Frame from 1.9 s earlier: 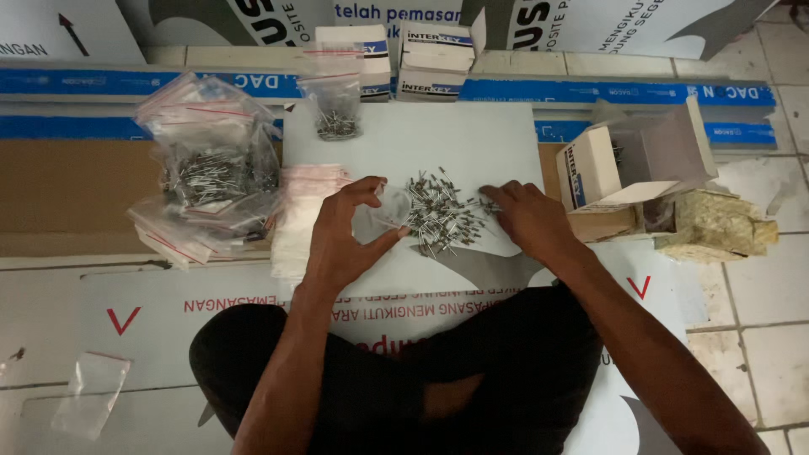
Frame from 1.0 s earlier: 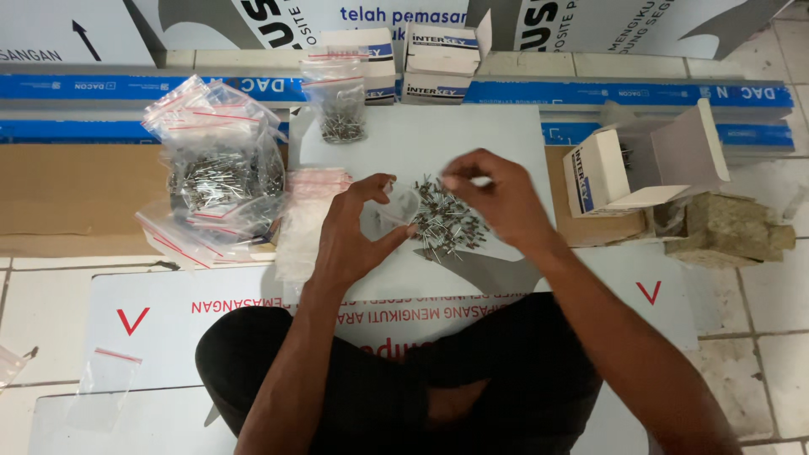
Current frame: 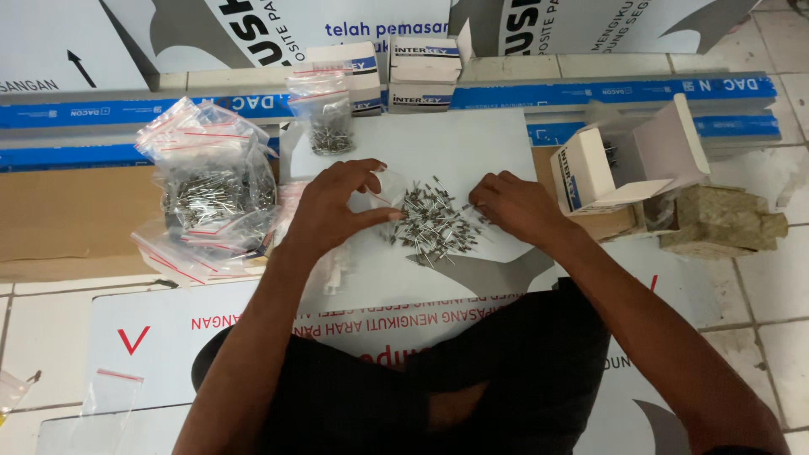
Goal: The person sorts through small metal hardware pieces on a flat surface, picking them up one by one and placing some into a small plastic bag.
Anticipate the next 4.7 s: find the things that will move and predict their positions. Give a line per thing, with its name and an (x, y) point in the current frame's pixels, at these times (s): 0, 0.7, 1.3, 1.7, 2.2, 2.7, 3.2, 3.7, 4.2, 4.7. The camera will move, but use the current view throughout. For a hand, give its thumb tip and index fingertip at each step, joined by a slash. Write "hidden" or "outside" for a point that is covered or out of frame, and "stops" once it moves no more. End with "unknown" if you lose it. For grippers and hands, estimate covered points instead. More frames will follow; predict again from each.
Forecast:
small clear zip bag: (379, 196) (377, 199) (377, 203) (378, 206) (379, 205) (379, 207) (374, 211) (380, 208) stops
metal blind rivet: (469, 206) (485, 218) (380, 180) hidden hidden hidden hidden hidden hidden hidden
metal blind rivet: hidden hidden hidden hidden hidden (476, 220) (373, 185) hidden hidden hidden
left hand: (395, 209)/(374, 193) (396, 214)/(375, 188) (402, 219)/(376, 186) (397, 220)/(375, 194) (395, 224)/(373, 201) stops
right hand: (479, 207)/(475, 200) (496, 224)/(499, 218) (388, 177)/(387, 169) (464, 175)/(466, 170) (483, 212)/(485, 209) (484, 225)/(487, 222) (379, 190)/(382, 181) (489, 223)/(494, 218) (485, 212)/(490, 211) (472, 222)/(467, 209)

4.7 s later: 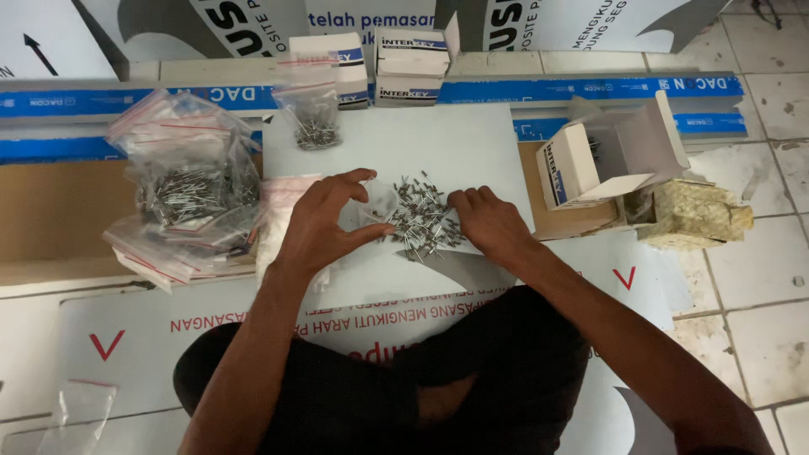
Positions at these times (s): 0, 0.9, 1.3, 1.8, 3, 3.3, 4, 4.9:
small clear zip bag: (374, 209) (372, 205) (369, 208) (378, 199) (356, 188) (366, 194) (359, 203) (333, 199)
metal blind rivet: hidden hidden (453, 210) (434, 173) hidden hidden hidden hidden
metal blind rivet: hidden hidden hidden hidden hidden (442, 199) (368, 195) hidden
left hand: (392, 222)/(364, 200) (390, 228)/(372, 200) (376, 230)/(380, 189) (373, 218)/(367, 206) (347, 193)/(348, 187) (358, 208)/(360, 206) (364, 215)/(362, 213) (318, 181)/(320, 179)
right hand: (462, 218)/(457, 204) (463, 193)/(453, 184) (461, 210)/(461, 203) (440, 183)/(444, 173) (441, 206)/(441, 200) (450, 201)/(448, 197) (371, 198)/(372, 187) (430, 192)/(428, 185)

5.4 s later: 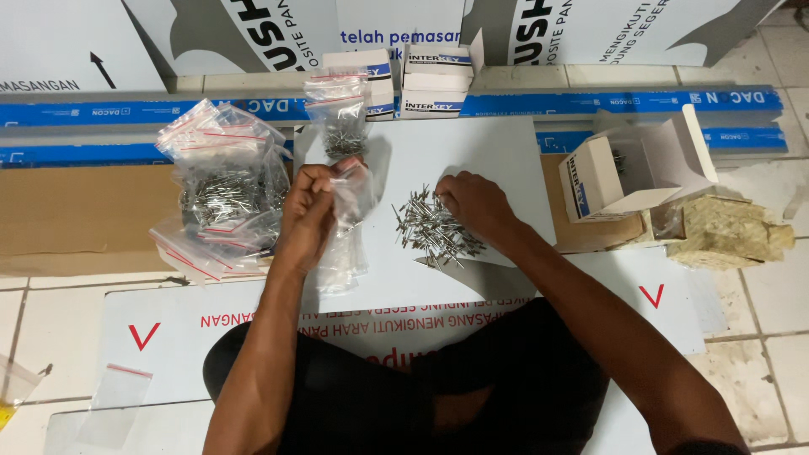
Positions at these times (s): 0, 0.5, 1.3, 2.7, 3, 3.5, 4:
small clear zip bag: (353, 195) (379, 205) (376, 209) (374, 217) (379, 209) stops
metal blind rivet: hidden (447, 197) (448, 198) (378, 200) hidden hidden hidden
metal blind rivet: hidden hidden hidden hidden hidden (446, 213) (399, 187)
left hand: (333, 180)/(331, 178) (368, 211)/(369, 210) (364, 212)/(365, 213) (371, 217)/(374, 215) stops
right hand: (443, 195)/(441, 195) (450, 202)/(448, 192) (453, 198)/(452, 195) (387, 206)/(379, 191) (462, 205)/(457, 198) (452, 224)/(449, 213) (406, 192)/(408, 184)

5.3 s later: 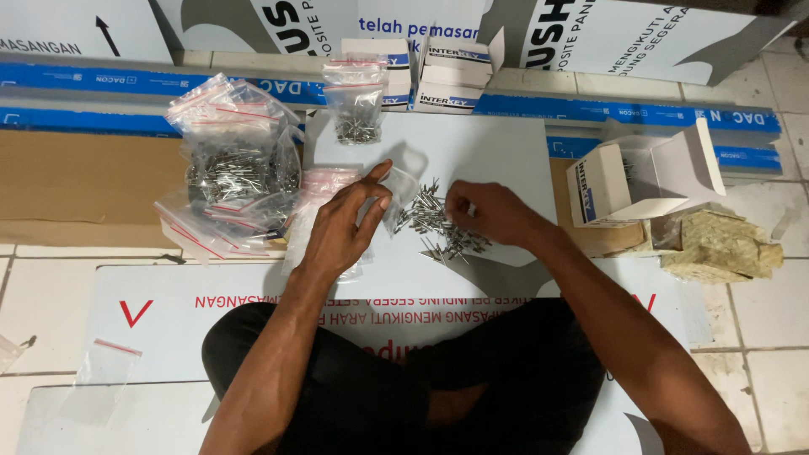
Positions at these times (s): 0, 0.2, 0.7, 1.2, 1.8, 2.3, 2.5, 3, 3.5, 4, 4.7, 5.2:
small clear zip bag: (397, 195) (398, 194) (397, 195) (397, 196) (392, 194) (377, 185) (377, 187) (370, 185) (368, 186) (377, 188) (381, 195) (377, 190)
metal blind rivet: hidden hidden (438, 219) (438, 183) hidden hidden hidden hidden hidden hidden hidden hidden
metal blind rivet: hidden hidden hidden hidden hidden hidden hidden hidden hidden (413, 173) (389, 180) hidden
left hand: (386, 201)/(388, 201) (386, 200)/(388, 202) (383, 199)/(387, 200) (388, 202)/(389, 203) (380, 198)/(382, 199) (361, 184)/(367, 185) (363, 186)/(367, 185) (355, 184)/(359, 184) (355, 185)/(360, 187) (369, 193)/(373, 189) (374, 198)/(379, 201) (367, 195)/(373, 194)
right hand: (449, 215)/(449, 211) (456, 210)/(446, 199) (444, 223)/(443, 219) (445, 182)/(441, 174) (434, 188)/(429, 183) (422, 187)/(419, 187) (399, 194)/(407, 192) (400, 209)/(396, 202) (403, 219)/(404, 212) (425, 173)/(424, 165) (399, 171)/(397, 165) (436, 147)/(431, 141)

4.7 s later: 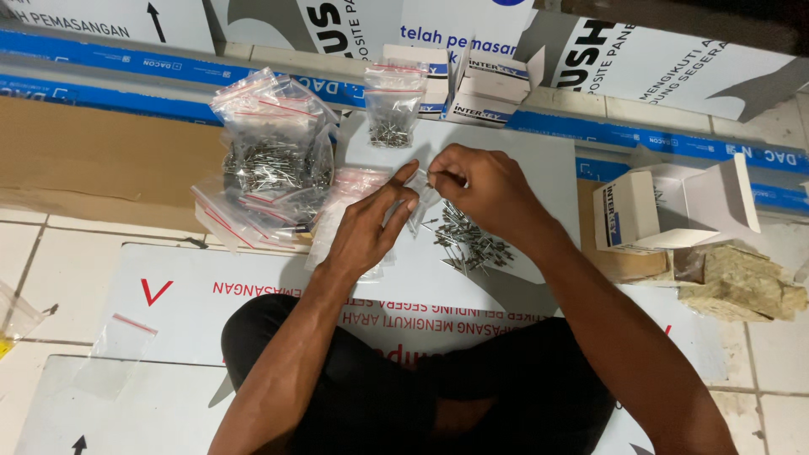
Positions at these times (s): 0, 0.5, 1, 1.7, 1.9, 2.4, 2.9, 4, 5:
small clear zip bag: (418, 200) (415, 195) (416, 192) (413, 194) (416, 193) (416, 191) (415, 181) (423, 183) (436, 182)
left hand: (411, 202)/(415, 205) (405, 198)/(410, 198) (407, 195)/(413, 195) (403, 199)/(407, 199) (406, 196)/(409, 196) (405, 190)/(411, 191) (404, 186)/(408, 187) (411, 183)/(415, 184) (426, 184)/(428, 180)
right hand: (437, 178)/(435, 172) (469, 158)/(464, 152) (472, 181)/(477, 175) (464, 178)/(467, 173) (462, 184)/(458, 161) (424, 165)/(412, 156) (443, 170)/(446, 164) (419, 219)/(425, 215) (440, 217)/(435, 216)

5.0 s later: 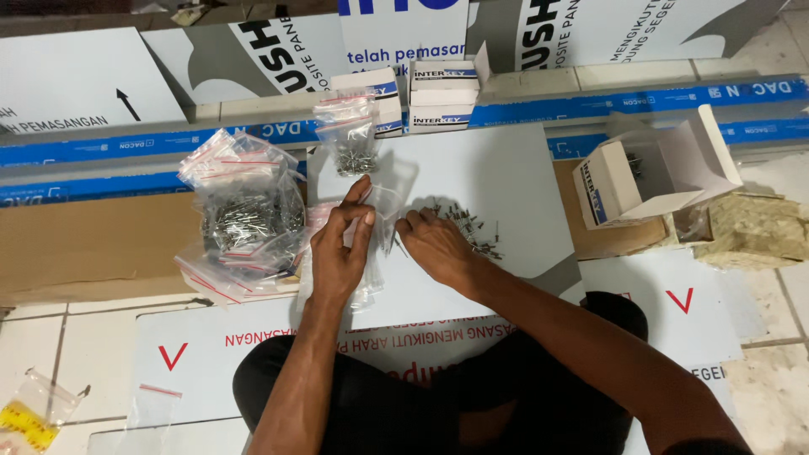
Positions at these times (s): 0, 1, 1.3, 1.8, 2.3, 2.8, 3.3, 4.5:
small clear zip bag: (383, 210) (388, 215) (388, 216) (384, 210) (385, 210) (387, 219) (384, 212) (403, 227)
metal blind rivet: hidden hidden hidden (417, 159) (387, 187) hidden hidden hidden
left hand: (373, 214)/(375, 210) (378, 216)/(379, 215) (377, 216)/(379, 216) (376, 211)/(380, 212) (373, 212)/(375, 212) (381, 216)/(376, 210) (378, 212)/(373, 204) (397, 234)/(389, 232)
right hand: (413, 234)/(409, 233) (417, 235)/(412, 231) (416, 236)/(409, 231) (419, 160)/(408, 150) (395, 186)/(388, 182) (474, 220)/(475, 209) (470, 220)/(472, 217) (466, 220)/(467, 210)

